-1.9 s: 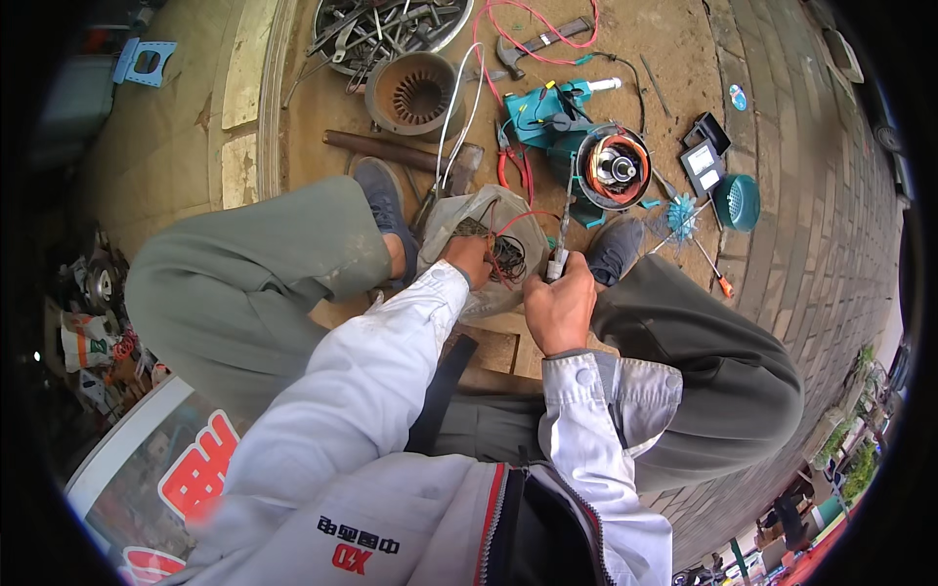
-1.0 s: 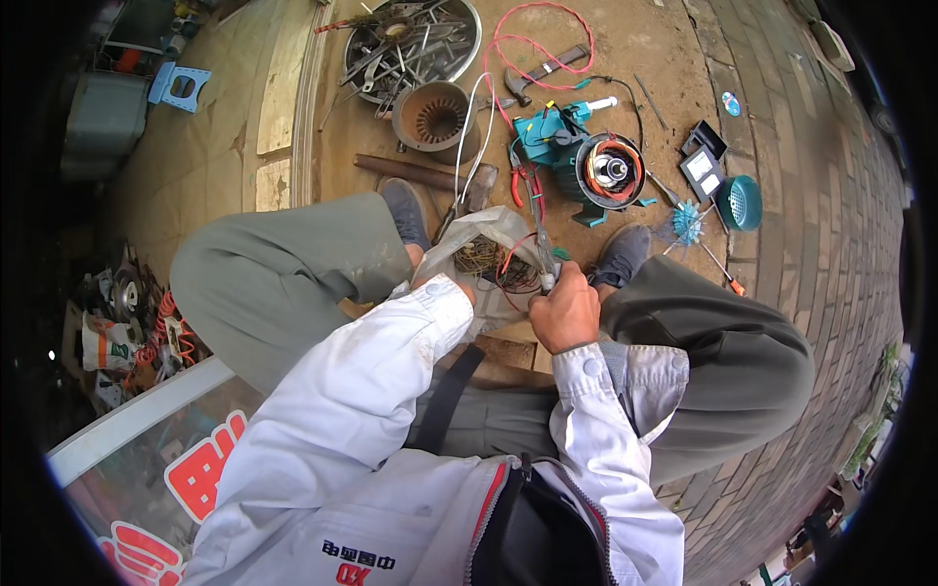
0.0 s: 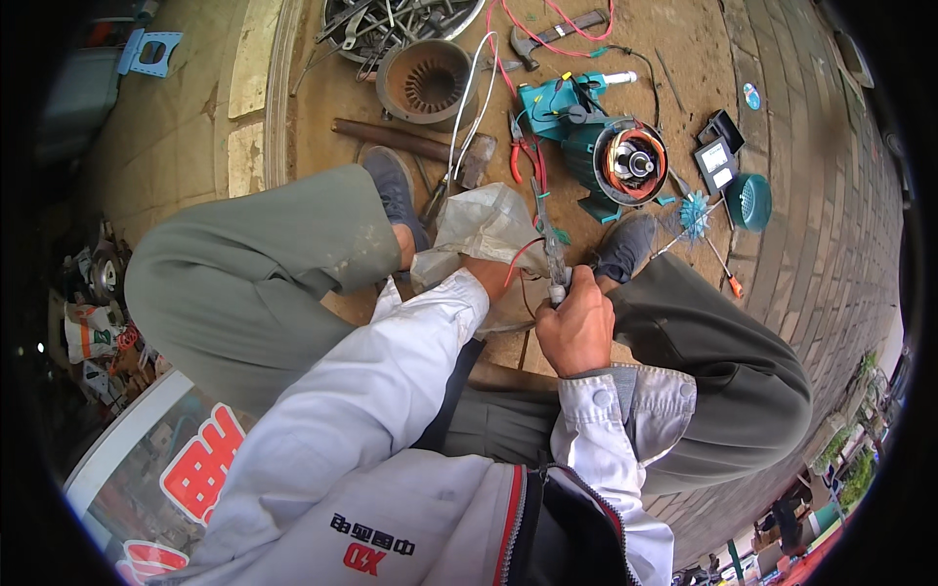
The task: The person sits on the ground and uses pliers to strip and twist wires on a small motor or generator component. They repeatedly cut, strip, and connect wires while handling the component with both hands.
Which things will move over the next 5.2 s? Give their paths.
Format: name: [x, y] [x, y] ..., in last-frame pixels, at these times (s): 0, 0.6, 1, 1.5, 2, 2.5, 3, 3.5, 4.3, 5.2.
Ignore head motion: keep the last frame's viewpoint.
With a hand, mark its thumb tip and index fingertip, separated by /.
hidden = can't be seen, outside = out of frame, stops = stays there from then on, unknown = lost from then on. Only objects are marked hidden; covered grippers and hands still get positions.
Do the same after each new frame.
wire stripping pliers with grey handles: [555, 268] [561, 242] [587, 235] [680, 261] [599, 261] [635, 249] [607, 218] [732, 272] [823, 392] hidden
clear plastic bag of wire scraps: [484, 237] [494, 248] [498, 294] [498, 294] [498, 294] [498, 294] [510, 232] [485, 257] [190, 109] hidden
short purple wire: hidden hidden [500, 223] [525, 218] [502, 217] [530, 257] hidden hidden hidden hidden
left hand: [519, 266]/[525, 239] [474, 261]/[481, 241] [444, 234]/[455, 226] [455, 230]/[463, 227] [466, 217]/[464, 211] [508, 263]/[511, 256] [490, 234]/[451, 186] [344, 162]/[368, 126] [126, 116]/[128, 101] unknown
right hand: [548, 305]/[568, 290] [557, 280]/[575, 265] [552, 259]/[568, 251] [594, 275]/[592, 251] [524, 288]/[526, 275] [559, 261]/[557, 257] [564, 239]/[582, 239] [692, 253]/[691, 250] [809, 369]/[809, 349] unknown

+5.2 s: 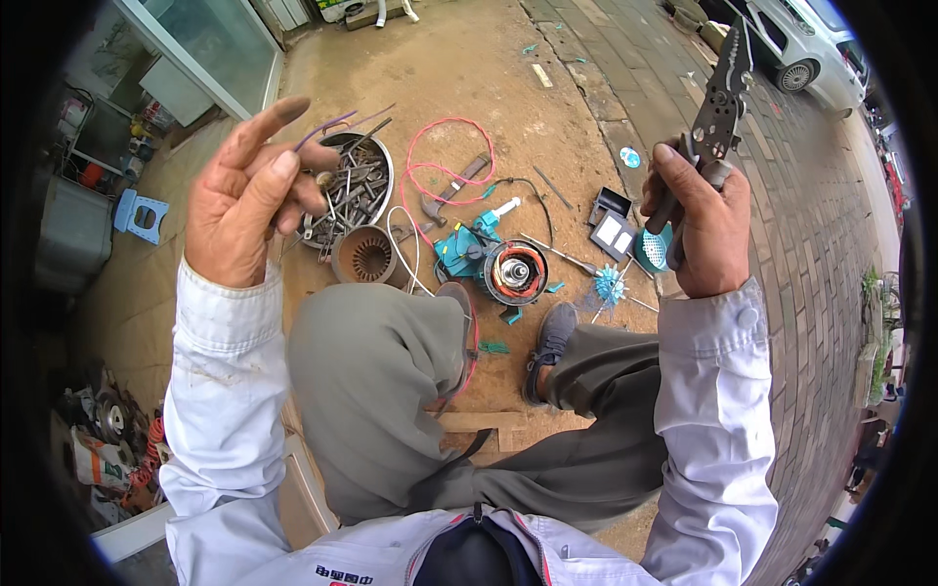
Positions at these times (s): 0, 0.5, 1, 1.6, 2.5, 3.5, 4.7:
wire stripping pliers with grey handles: [717, 129] [672, 122] [661, 125] [606, 162] [579, 167] [579, 172] [497, 133]
short purple wire: [325, 126] [612, 150] [580, 172] [541, 115] [514, 109] [519, 114] hidden
left hand: [288, 152]/[306, 113] [593, 163]/[590, 162] [566, 185]/[558, 192] [532, 119]/[530, 121] [515, 117]/[519, 114] [516, 121]/[524, 122] [405, 106]/[410, 95]
right hand: [663, 149]/[654, 158] [614, 149]/[609, 148] [596, 169]/[607, 163] [588, 189]/[609, 182] [596, 207]/[616, 163] [593, 211]/[617, 194] [513, 190]/[550, 167]

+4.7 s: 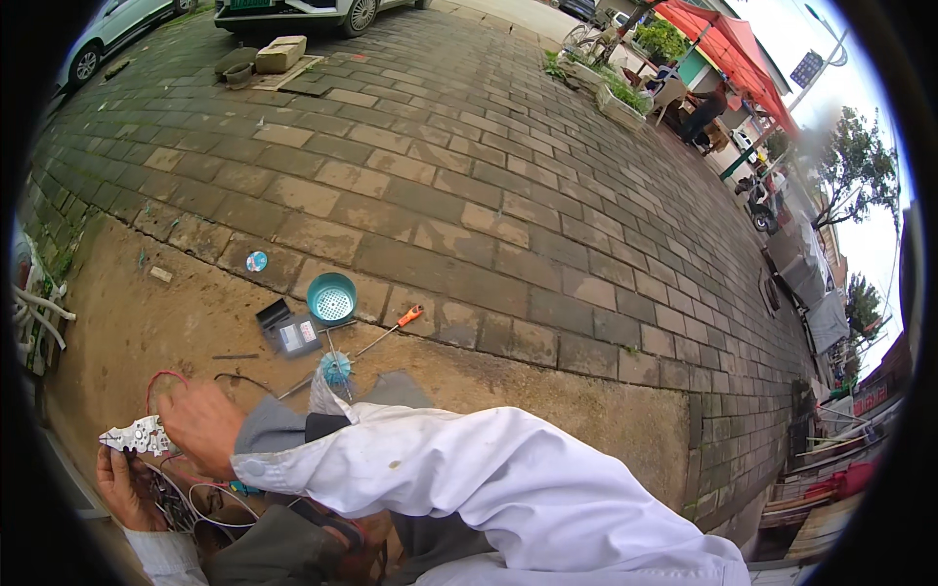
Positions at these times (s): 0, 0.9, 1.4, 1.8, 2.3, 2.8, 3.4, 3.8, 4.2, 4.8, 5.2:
wire stripping pliers with grey handles: [144, 435] [180, 419] [185, 421] [184, 424] [185, 440] [179, 309] [201, 341] [279, 347] [269, 358] [238, 450] [239, 423]
short purple wire: hidden hidden [128, 438] [122, 440] [118, 443] [118, 443] [118, 442] [117, 463] [146, 459] [197, 463] [227, 463]
left hand: [115, 448]/[110, 433] [135, 441]/[145, 433] [146, 447]/[144, 440] [143, 452]/[138, 444] [140, 458]/[133, 454] [135, 455]/[131, 473] [124, 452]/[135, 442] [124, 469]/[125, 456] [147, 468]/[154, 472] [217, 461]/[219, 460] [224, 465]/[228, 454]
right hand: [187, 448]/[181, 414] [215, 425]/[203, 403] [219, 433]/[210, 410] [216, 442]/[206, 418] [201, 457]/[205, 437] [185, 365]/[193, 362] [207, 363]/[223, 344] [290, 360]/[300, 332] [286, 344]/[279, 337] [256, 451]/[244, 435] [254, 442]/[251, 429]

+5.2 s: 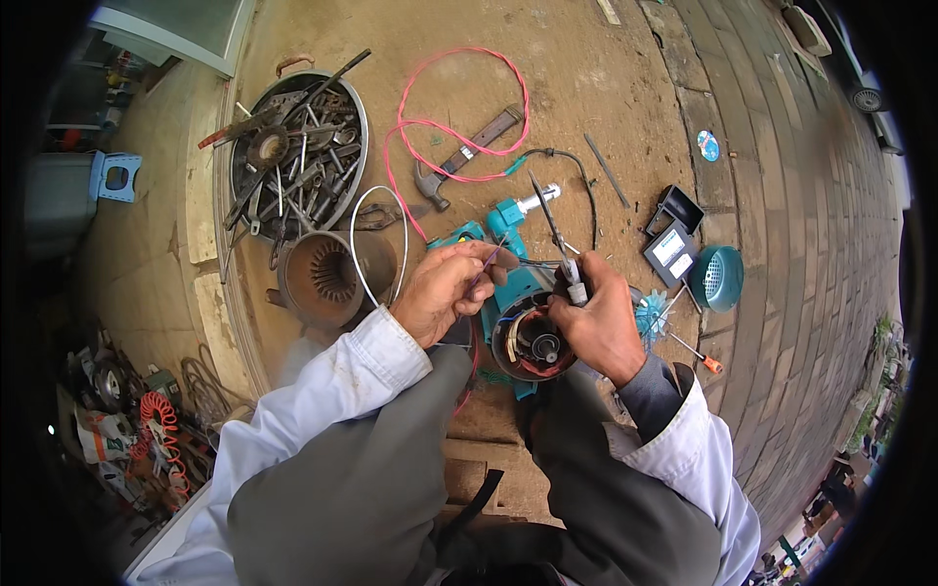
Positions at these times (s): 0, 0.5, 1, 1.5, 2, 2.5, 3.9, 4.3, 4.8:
wire stripping pliers with grey handles: [567, 261] [566, 262] [586, 246] [592, 248] [592, 249] [591, 246] [591, 249] [624, 253] [606, 317]
short purple wire: [488, 267] [501, 274] [510, 287] [514, 286] [510, 275] [519, 280] [517, 294] [524, 290] [522, 288]
left hand: [482, 264]/[504, 260] [513, 292]/[520, 278] [524, 301]/[526, 294] [533, 309]/[533, 295] [518, 296]/[526, 282] [522, 295]/[525, 291] [542, 320]/[539, 298] [541, 303]/[540, 291] [542, 305]/[541, 282]
right hand: [553, 302]/[567, 283] [552, 297]/[563, 284] [557, 289]/[569, 278] [558, 290]/[571, 278] [557, 289]/[570, 278] [557, 287]/[572, 277] [560, 289]/[573, 281] [590, 284]/[603, 283] [617, 354]/[640, 314]

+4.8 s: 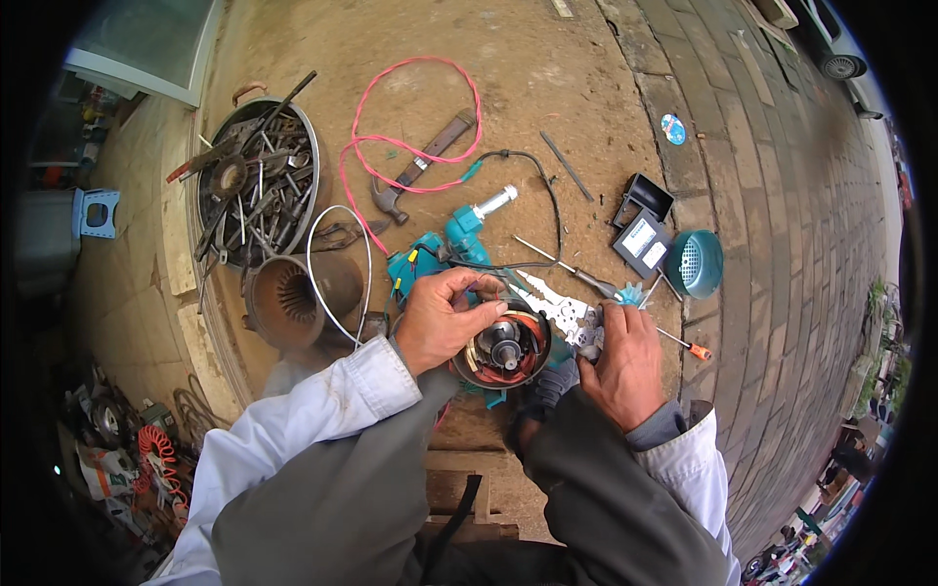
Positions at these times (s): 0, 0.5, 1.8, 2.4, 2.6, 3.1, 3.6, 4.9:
wire stripping pliers with grey handles: [573, 318] [558, 306] [550, 332] stops
short purple wire: [481, 296] [474, 264] [485, 297] stops
left hand: [502, 311]/[500, 288] [480, 263]/[465, 252] [501, 317]/[493, 300] [498, 318]/[492, 298] [501, 317]/[493, 298] [503, 319]/[496, 300] stops
right hand: [589, 355]/[608, 312] [584, 342]/[607, 282] [579, 370]/[589, 325] [578, 371]/[588, 330] [580, 368]/[590, 327] [581, 370]/[590, 324] [584, 366]/[593, 329] [586, 364]/[593, 334]

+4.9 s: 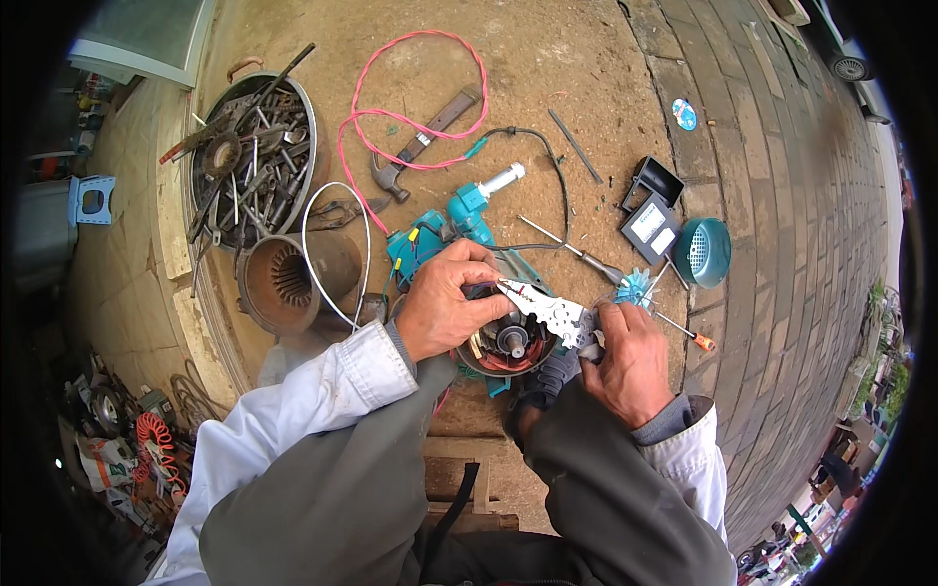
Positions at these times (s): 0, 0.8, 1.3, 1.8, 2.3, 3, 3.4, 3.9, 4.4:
wire stripping pliers with grey handles: [567, 321] [565, 323] [560, 330] [560, 323] [589, 309] [610, 312] stops
short purple wire: [490, 286] [491, 282] [506, 291] [505, 286] [498, 286] [488, 287] [472, 256] [487, 284] [496, 285]
left hand: [509, 307]/[504, 286] [509, 306]/[500, 282] [508, 301]/[503, 292] [510, 294]/[504, 316] [507, 301]/[498, 313] [503, 294]/[513, 296] [461, 272]/[488, 268] [481, 291]/[491, 282] [488, 291]/[493, 286]
right hand: [594, 352]/[602, 322] [586, 358]/[600, 333] [569, 367]/[587, 343] [572, 360]/[593, 336] [601, 337]/[615, 321] [575, 308]/[587, 291] [507, 307]/[517, 294] [510, 301]/[509, 289] [509, 305]/[507, 291]

